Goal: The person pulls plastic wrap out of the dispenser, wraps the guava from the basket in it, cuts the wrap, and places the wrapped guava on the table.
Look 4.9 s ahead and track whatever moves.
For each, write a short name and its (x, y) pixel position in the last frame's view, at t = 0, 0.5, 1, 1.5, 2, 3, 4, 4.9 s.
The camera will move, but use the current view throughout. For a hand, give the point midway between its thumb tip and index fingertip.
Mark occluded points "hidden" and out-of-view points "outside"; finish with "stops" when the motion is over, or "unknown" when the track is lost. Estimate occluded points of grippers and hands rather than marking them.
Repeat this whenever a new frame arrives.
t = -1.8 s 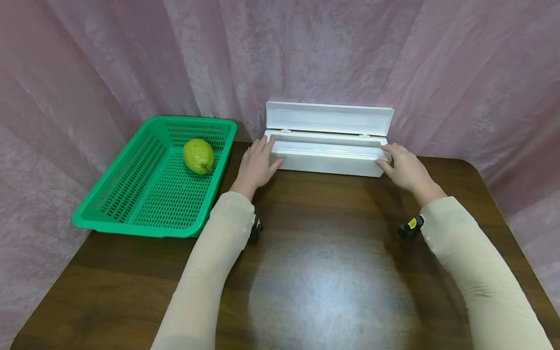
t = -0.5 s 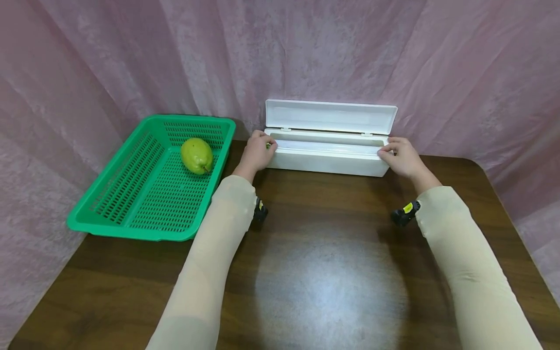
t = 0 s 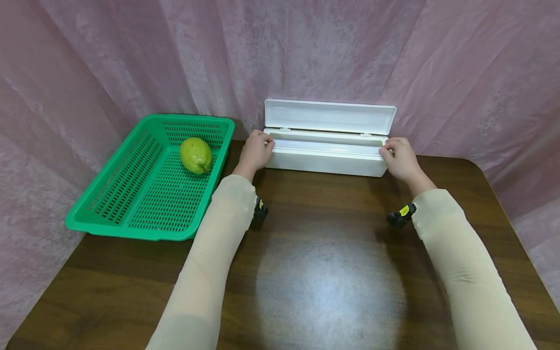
right hand: (379, 151) (379, 149) (380, 148) (381, 145) (382, 143) (381, 141) (385, 137) (388, 134)

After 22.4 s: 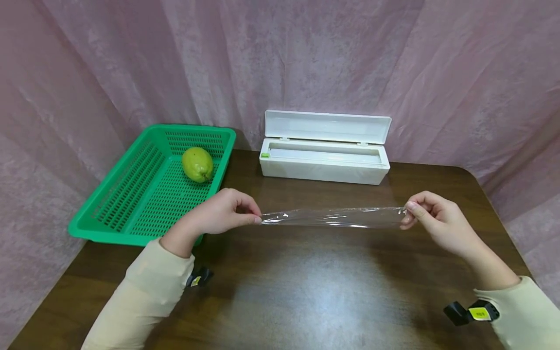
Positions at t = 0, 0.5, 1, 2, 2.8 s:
clear plastic wrap: (330, 196) (329, 197) (325, 202) (322, 213) (322, 216)
left hand: (258, 222) (261, 230) (262, 241) (262, 250) (263, 216)
right hand: (402, 208) (395, 216) (391, 229) (380, 253) (379, 255)

